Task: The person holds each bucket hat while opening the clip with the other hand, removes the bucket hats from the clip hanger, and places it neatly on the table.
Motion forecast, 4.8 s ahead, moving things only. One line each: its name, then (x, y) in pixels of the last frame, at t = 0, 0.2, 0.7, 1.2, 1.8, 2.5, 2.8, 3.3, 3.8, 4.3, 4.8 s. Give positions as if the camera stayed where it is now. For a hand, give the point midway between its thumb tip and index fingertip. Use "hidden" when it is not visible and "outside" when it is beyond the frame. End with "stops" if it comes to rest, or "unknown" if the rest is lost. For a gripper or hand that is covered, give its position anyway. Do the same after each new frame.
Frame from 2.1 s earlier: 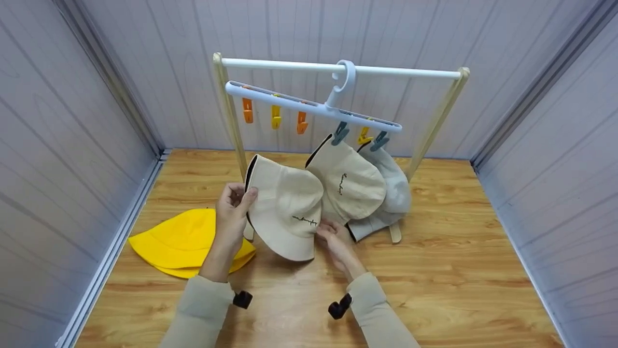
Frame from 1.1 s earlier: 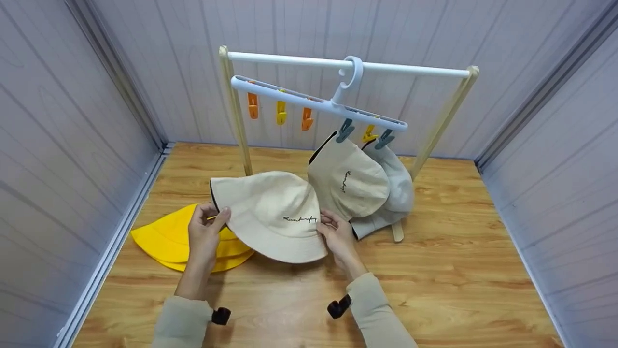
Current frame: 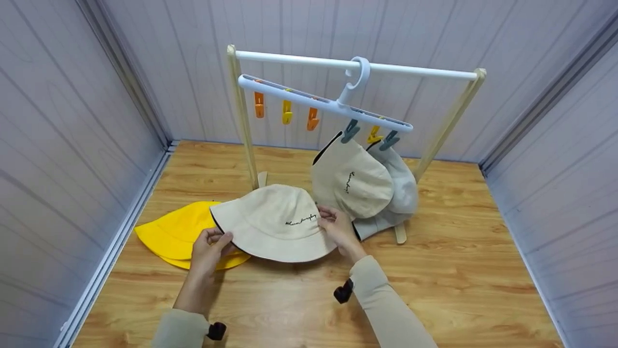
beige bucket hat with script: (275, 223) (278, 225) (282, 226) (282, 228) (282, 230) (283, 231) (296, 234) stops
left hand: (224, 230) (227, 232) (232, 236) (233, 240) (231, 243) (225, 240) (226, 226) (241, 198) (280, 168) (313, 151) (325, 145)
right hand: (314, 212) (316, 212) (317, 214) (317, 215) (316, 215) (321, 213) (331, 201) (354, 167) (365, 149) (367, 144) (367, 142)

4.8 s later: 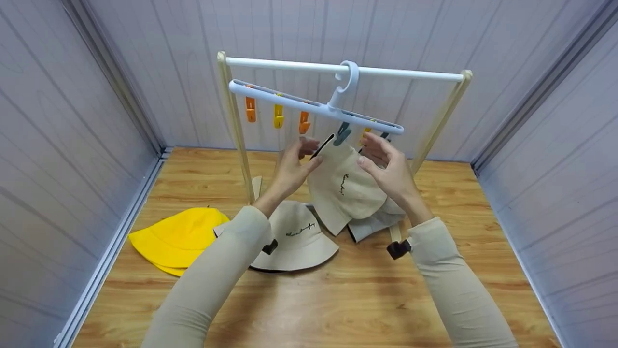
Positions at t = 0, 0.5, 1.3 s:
right hand: (359, 144) (357, 141) (338, 132)

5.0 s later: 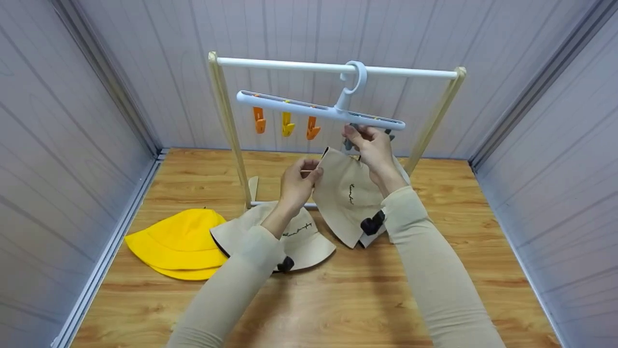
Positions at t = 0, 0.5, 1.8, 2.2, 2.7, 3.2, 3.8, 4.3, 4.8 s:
left hand: (318, 165) (312, 168) (307, 175) (307, 174) (307, 174) (306, 176) (303, 178) stops
right hand: (342, 126) (343, 127) (343, 128) (343, 128) (343, 129) (351, 137) (387, 167) (389, 200) (376, 212)

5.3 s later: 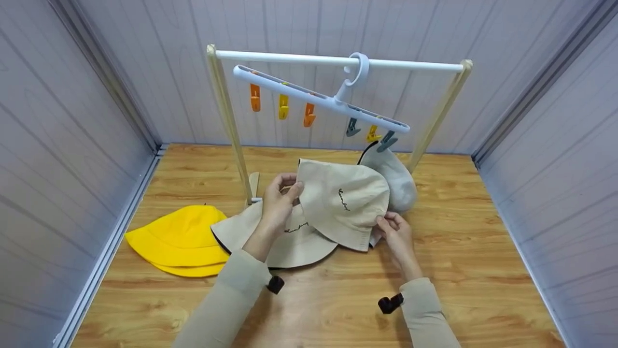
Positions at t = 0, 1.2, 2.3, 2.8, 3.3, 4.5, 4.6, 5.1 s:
beige bucket hat with script: (342, 202) (349, 237) (361, 243) (364, 240) stops
left hand: (299, 178) (290, 223) (304, 240) (306, 244) (308, 248) (337, 171) (342, 166) (359, 158)
right hand: (375, 214) (384, 231) (389, 223) (391, 216) (393, 214) (420, 155) (419, 152) (410, 147)

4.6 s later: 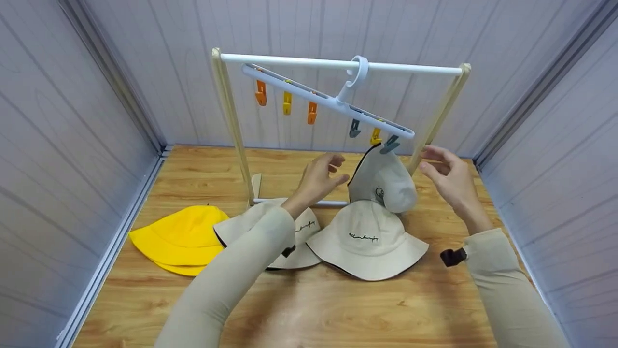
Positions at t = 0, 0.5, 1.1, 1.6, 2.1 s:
left hand: (343, 167) (360, 159) stops
right hand: (419, 153) (410, 148) (403, 147) (392, 143) (388, 141)

